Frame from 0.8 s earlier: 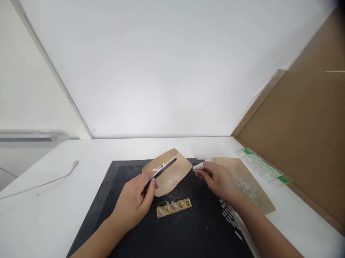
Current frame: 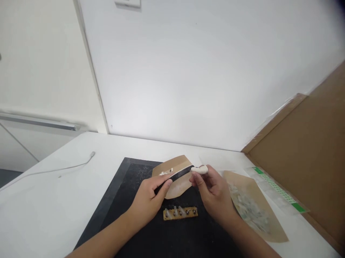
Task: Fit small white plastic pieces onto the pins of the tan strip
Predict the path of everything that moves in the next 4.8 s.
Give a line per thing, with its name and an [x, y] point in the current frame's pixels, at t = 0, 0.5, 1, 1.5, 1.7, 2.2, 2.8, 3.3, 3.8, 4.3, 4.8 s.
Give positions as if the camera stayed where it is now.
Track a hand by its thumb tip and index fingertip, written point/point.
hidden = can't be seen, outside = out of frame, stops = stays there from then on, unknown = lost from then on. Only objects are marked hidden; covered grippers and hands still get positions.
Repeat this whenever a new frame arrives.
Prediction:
black nail file: [174, 177] [174, 186] [172, 184] [170, 179] [170, 178] [171, 181] [170, 180] [170, 178] stops
translucent plastic nail tip: [191, 171] [189, 176] [182, 179] [177, 176] [174, 178] [176, 178] [177, 175] [176, 173] [175, 176] [175, 176] [174, 174]
left hand: [172, 180]/[178, 177] [176, 187]/[181, 194] [174, 185]/[172, 198] [171, 182]/[170, 197] [171, 181]/[171, 193] [172, 181]/[172, 194] [171, 179]/[169, 194] [170, 179]/[168, 194] stops
right hand: [194, 172]/[194, 177] [192, 178]/[191, 179] [187, 179]/[188, 187] [180, 176]/[182, 185] [178, 178]/[181, 188] [180, 177]/[184, 187] [181, 176]/[183, 185] [182, 174]/[184, 185] [183, 175]/[184, 186] [182, 176]/[182, 186] [181, 176]/[181, 187]

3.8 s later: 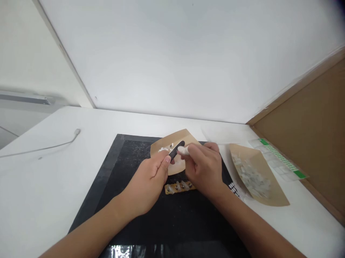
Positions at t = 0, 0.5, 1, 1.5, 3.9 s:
translucent plastic nail tip: [178, 152] [178, 151] [177, 149] [178, 148] [184, 162]
right hand: [187, 150]/[189, 162] [186, 151]/[186, 162] [185, 151]/[185, 163] [185, 149]/[187, 162] [184, 161]/[188, 167]

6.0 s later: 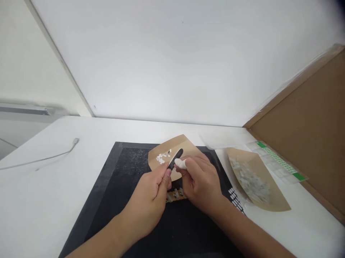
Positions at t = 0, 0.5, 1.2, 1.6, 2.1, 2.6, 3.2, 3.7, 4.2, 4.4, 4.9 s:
black nail file: [170, 167] [168, 165] [167, 164] [169, 164] [169, 164] [167, 163] [168, 165] [166, 164] [136, 145] [134, 151] [132, 163]
translucent plastic nail tip: [175, 166] [173, 166] [174, 158] [178, 156] [178, 156] [175, 158] [172, 165] [171, 164] [187, 151] [188, 152] [183, 159]
left hand: [172, 171]/[169, 187] [171, 169]/[170, 185] [169, 167]/[168, 183] [170, 168]/[168, 184] [170, 168]/[169, 183] [170, 167]/[168, 183] [171, 169]/[171, 182] [170, 167]/[170, 182] [138, 150]/[137, 144] [134, 154]/[135, 152] [157, 156]/[161, 155]
right hand: [186, 163]/[184, 174] [183, 162]/[184, 173] [182, 157]/[185, 168] [183, 157]/[185, 168] [184, 158]/[184, 168] [184, 159]/[182, 168] [183, 161]/[182, 170] [180, 160]/[182, 171] [188, 153]/[188, 153] [189, 155]/[190, 154] [184, 161]/[185, 162]

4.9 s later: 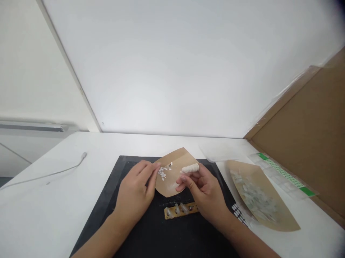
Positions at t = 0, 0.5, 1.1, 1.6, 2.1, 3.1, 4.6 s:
black nail file: [134, 177] [132, 190] stops
translucent plastic nail tip: [181, 173] [177, 182] [176, 182] [178, 181] [178, 191] [195, 194] [201, 206]
left hand: [157, 169]/[161, 168] [174, 183]/[179, 180] [172, 180]/[172, 181] [173, 181]/[176, 179] [177, 183]/[176, 189] [181, 200]/[184, 203] [182, 207]/[188, 208]
right hand: [182, 175]/[183, 175] [179, 184]/[180, 182] [178, 186]/[181, 187] [179, 185]/[185, 180] [175, 198]/[185, 196] [194, 202]/[196, 188] [198, 215]/[205, 201]

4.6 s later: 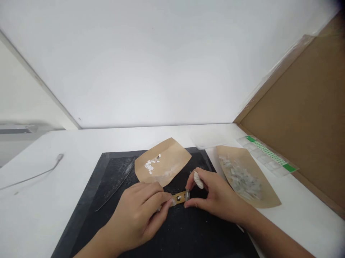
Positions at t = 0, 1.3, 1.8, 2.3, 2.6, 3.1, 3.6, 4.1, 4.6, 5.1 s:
left hand: [166, 201]/[173, 201] [167, 202]/[172, 203] [162, 200]/[166, 203] [160, 202]/[163, 202] [160, 198]/[162, 197] [159, 197]/[161, 197] [154, 200]/[158, 201] [154, 202]/[158, 202] [165, 205]/[166, 206] [188, 210]/[192, 195]
right hand: [185, 205]/[192, 190] [194, 194]/[195, 192] [193, 203]/[190, 202] [191, 201]/[194, 210] [190, 201]/[194, 208] [189, 200]/[194, 207] [192, 194]/[196, 200] [190, 204]/[191, 198] [191, 176]/[195, 184] [199, 168]/[195, 175]

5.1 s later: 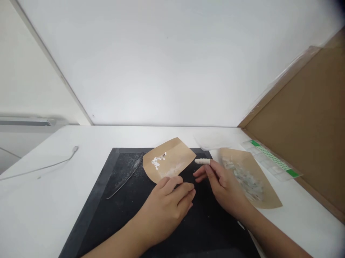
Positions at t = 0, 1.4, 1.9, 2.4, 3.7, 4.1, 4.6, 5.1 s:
translucent plastic nail tip: hidden hidden hidden hidden [231, 151] [200, 175] [193, 184] [192, 189]
left hand: [193, 203]/[196, 190] [192, 197]/[195, 191] [193, 198]/[195, 192] [202, 212]/[203, 200] [198, 218]/[202, 207] [180, 191]/[190, 178] [187, 194]/[197, 187] [183, 191]/[192, 189]
right hand: [204, 166]/[199, 173] [233, 152]/[239, 160] [235, 158]/[239, 163] [226, 164]/[230, 166] [233, 149]/[235, 161] [202, 174]/[199, 167] [193, 189]/[195, 185] [188, 195]/[192, 189]

